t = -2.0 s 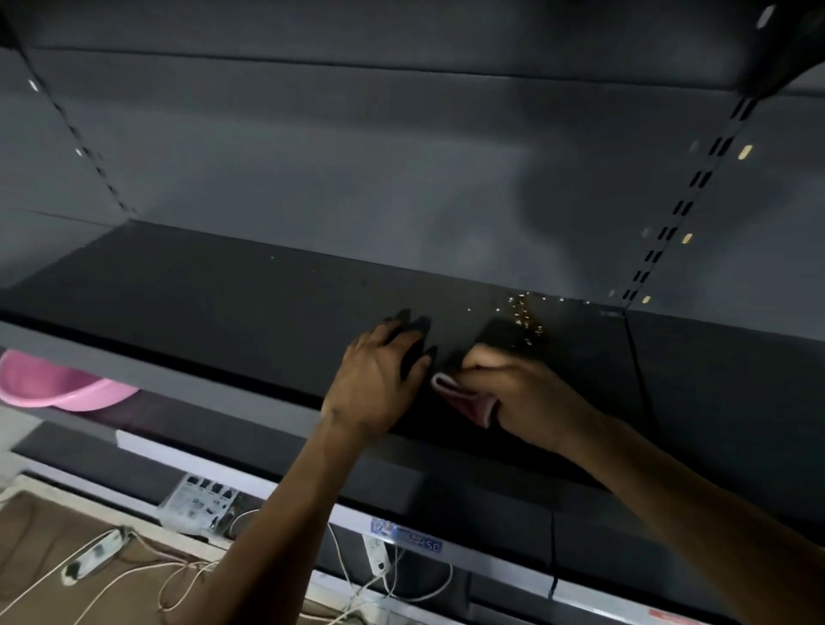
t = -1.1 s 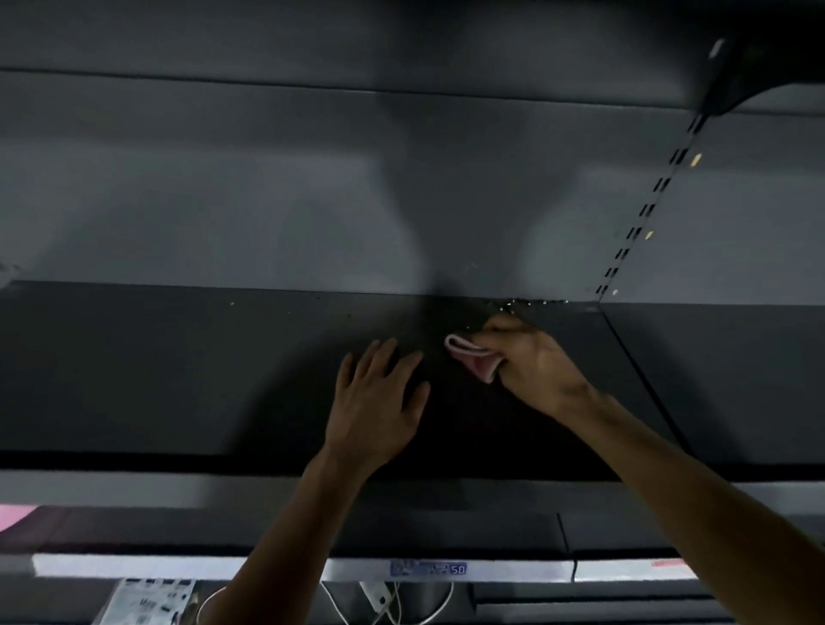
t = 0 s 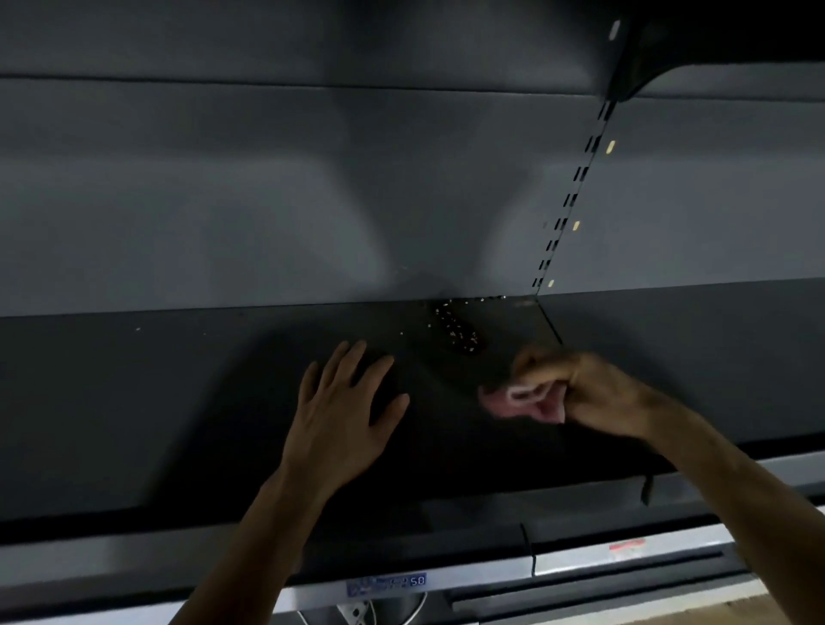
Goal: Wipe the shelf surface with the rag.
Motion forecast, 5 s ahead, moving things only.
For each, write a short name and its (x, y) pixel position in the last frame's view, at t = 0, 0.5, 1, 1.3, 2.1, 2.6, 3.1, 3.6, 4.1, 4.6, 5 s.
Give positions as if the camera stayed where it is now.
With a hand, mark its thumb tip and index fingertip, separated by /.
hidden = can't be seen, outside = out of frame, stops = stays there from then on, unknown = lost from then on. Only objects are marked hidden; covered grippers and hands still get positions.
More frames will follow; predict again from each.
pink rag: (526, 401) (473, 322) (528, 324) (452, 311) (454, 291) (425, 303) (465, 300) (314, 306) (445, 326) (321, 316) (376, 311)
pile of crumbs: (456, 326) (456, 326) (456, 326) (421, 329) (417, 329) (403, 328) (363, 335) (321, 342) (290, 348) stops
left hand: (401, 395)/(388, 350) (398, 392)/(379, 347) (403, 388)/(385, 345) (394, 401)/(384, 352) (365, 386)/(367, 345) (292, 393)/(299, 348) (275, 403)/(285, 352) (247, 403)/(253, 354) (254, 404)/(263, 353) (242, 413)/(256, 356) (204, 413)/(218, 356)
right hand: (534, 402)/(506, 403) (489, 336)/(468, 324) (536, 338)/(536, 319) (449, 323)/(449, 313) (445, 288)/(451, 303) (430, 318)/(429, 299) (457, 294)/(468, 314) (316, 313)/(312, 305) (443, 332)/(454, 335) (305, 319)/(323, 326) (385, 329)/(392, 315)

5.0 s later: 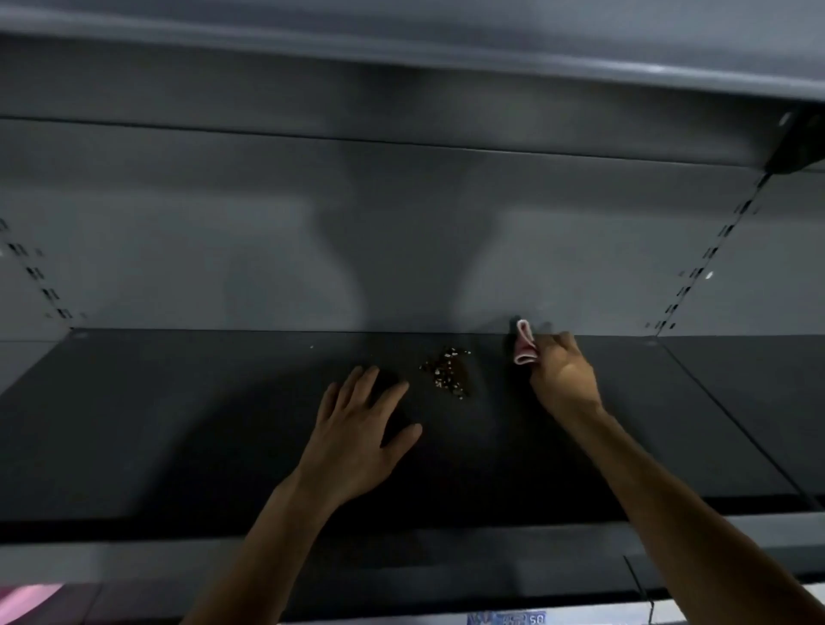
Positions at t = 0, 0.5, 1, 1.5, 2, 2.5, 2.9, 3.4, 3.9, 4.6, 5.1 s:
pink rag: (525, 343) (510, 323) (400, 336) (482, 332) (549, 362) (425, 386) (622, 388) (417, 418) (441, 441) (482, 412) (393, 367)
pile of crumbs: (447, 371) (447, 371) (422, 380) (422, 378) (422, 378) (407, 372) (417, 384) (407, 377) (399, 380) (399, 380) (351, 369)
left hand: (417, 425)/(406, 375) (375, 414)/(365, 369) (381, 413)/(368, 369) (387, 408)/(372, 367) (387, 423)/(373, 373) (397, 443)/(379, 393) (409, 441)/(385, 395) (386, 445)/(378, 397) (308, 452)/(315, 404) (314, 446)/(323, 397) (293, 426)/(301, 382)
right hand: (537, 359)/(538, 347) (507, 324)/(514, 325) (413, 345)/(405, 329) (478, 333)/(486, 338) (542, 353)/(548, 372) (447, 405)/(441, 381) (626, 398)/(627, 404) (431, 439)/(429, 425) (463, 475)/(458, 434) (490, 432)/(497, 417) (390, 369)/(393, 392)

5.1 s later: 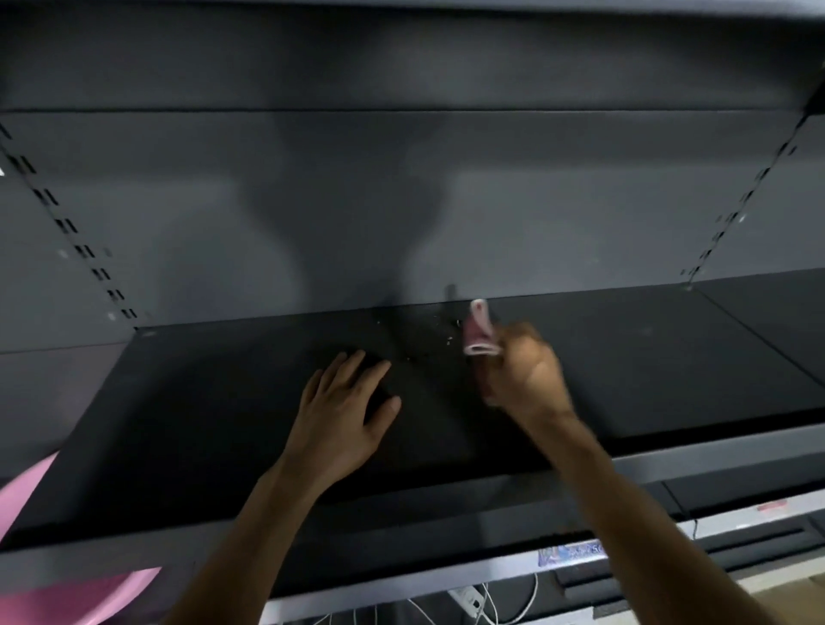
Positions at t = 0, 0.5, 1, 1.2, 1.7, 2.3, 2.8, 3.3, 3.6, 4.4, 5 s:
pink rag: (480, 330) (431, 323) (507, 297) (447, 299) (440, 296) (317, 325) (450, 333) (442, 338) (419, 372) (394, 400) (460, 390)
pile of crumbs: (455, 334) (401, 348) (344, 364) stops
left hand: (395, 395)/(387, 355) (385, 384)/(377, 348) (329, 396)/(323, 352) (329, 394)/(322, 354) (329, 391)/(321, 352) (330, 392)/(322, 351) (333, 389)/(325, 349) (281, 439)/(282, 389) (291, 431)/(276, 392) (292, 431)/(277, 388) (223, 442)/(237, 396)
right hand: (479, 332)/(481, 354) (446, 342)/(451, 335) (510, 318)/(514, 310) (453, 312)/(459, 302) (431, 295)/(445, 310) (329, 328)/(323, 318) (463, 346)/(460, 339) (435, 339)/(441, 344) (447, 396)/(437, 369) (429, 431)/(417, 406) (465, 423)/(465, 392)

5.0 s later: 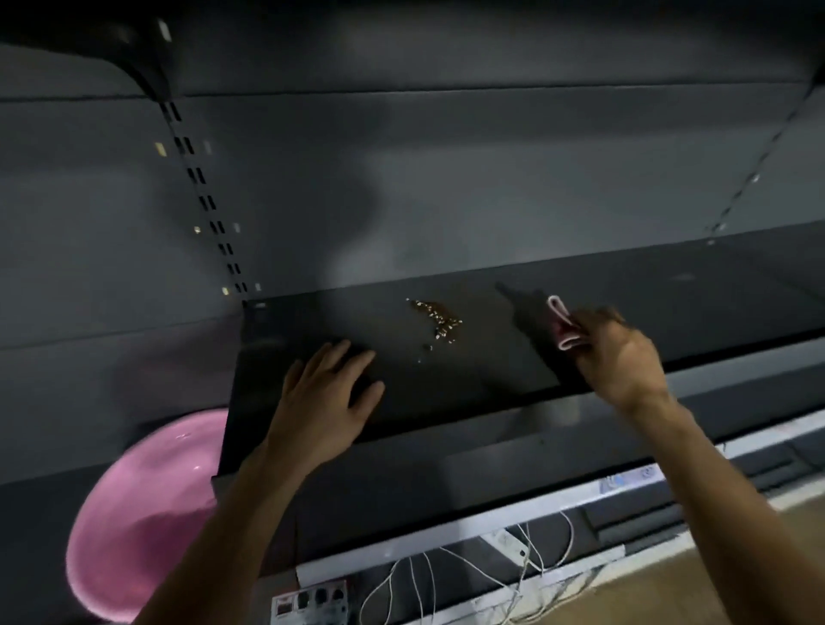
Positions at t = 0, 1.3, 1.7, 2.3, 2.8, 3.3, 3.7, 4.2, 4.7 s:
pink rag: (565, 325) (426, 313) (447, 272) (423, 275) (389, 269) (333, 329) (288, 301) (273, 305) (299, 364)
pile of crumbs: (440, 320) (410, 324) (389, 399) stops
left hand: (376, 381)/(372, 346) (372, 361)/(367, 327) (371, 357)/(362, 326) (366, 353)/(353, 320) (342, 368)/(335, 335) (324, 375)/(319, 343) (314, 395)/(313, 353) (316, 394)/(312, 363) (321, 398)/(319, 398)
right hand: (574, 351)/(568, 327) (421, 311)/(428, 322) (450, 280)/(456, 275) (427, 281)/(424, 278) (384, 270)/(386, 273) (348, 325)/(316, 321) (298, 303)/(281, 289) (287, 311)/(265, 298) (319, 352)/(274, 364)

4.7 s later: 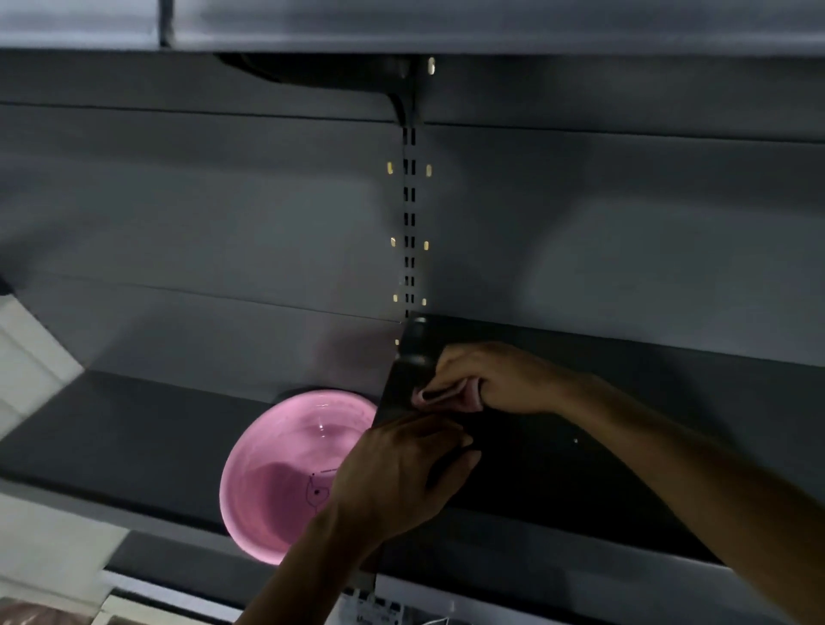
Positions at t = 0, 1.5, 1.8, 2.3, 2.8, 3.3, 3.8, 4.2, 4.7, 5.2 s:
pink rag: (450, 396) (603, 386) (603, 423) (604, 402) (494, 442) (469, 421) (437, 381) (428, 396) (390, 420) (520, 420)
left hand: (471, 448)/(465, 443) (457, 447)/(462, 429) (452, 446)/(459, 433) (438, 410)/(443, 390) (436, 372)/(453, 355) (430, 365)/(453, 352) (416, 359)/(436, 347) (420, 361)/(438, 345) (396, 397)/(412, 368) (410, 420)/(422, 390)
right hand: (471, 389)/(427, 387) (611, 404)/(596, 375) (591, 421)/(593, 405) (603, 412)/(608, 413) (519, 461)/(483, 443) (494, 439)/(459, 411) (452, 396)/(432, 376) (462, 420)/(420, 389) (400, 427)/(382, 415) (547, 433)/(514, 413)

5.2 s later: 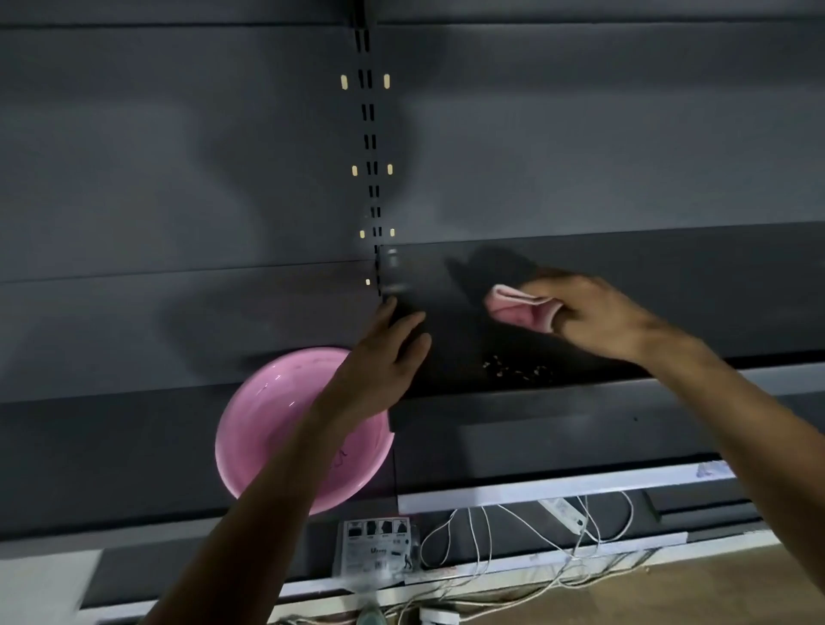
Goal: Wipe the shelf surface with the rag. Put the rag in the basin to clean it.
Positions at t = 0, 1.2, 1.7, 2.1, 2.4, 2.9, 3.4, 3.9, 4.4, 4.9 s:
pink rag: (522, 309) (616, 347) (584, 297) (491, 347) (565, 338) (466, 348) (451, 327) (375, 307) (289, 410) (361, 432)
pile of crumbs: (513, 370) (513, 370) (513, 370) (513, 370) (513, 370) (457, 374) stops
left hand: (423, 336)/(422, 309) (448, 331)/(444, 312) (440, 336)/(442, 310) (434, 343)/(435, 319) (433, 359)/(432, 333) (415, 377)/(416, 343) (360, 371)/(375, 328) (287, 358)/(298, 312) (232, 447)/(228, 407) (245, 476)/(214, 417)
right hand: (548, 313)/(515, 305) (609, 352)/(614, 335) (579, 303)/(579, 296) (493, 348)/(480, 344) (562, 341)/(567, 332) (464, 350)/(471, 338) (444, 322)/(447, 305) (357, 295)/(388, 297) (302, 419)/(294, 407) (353, 443)/(373, 437)

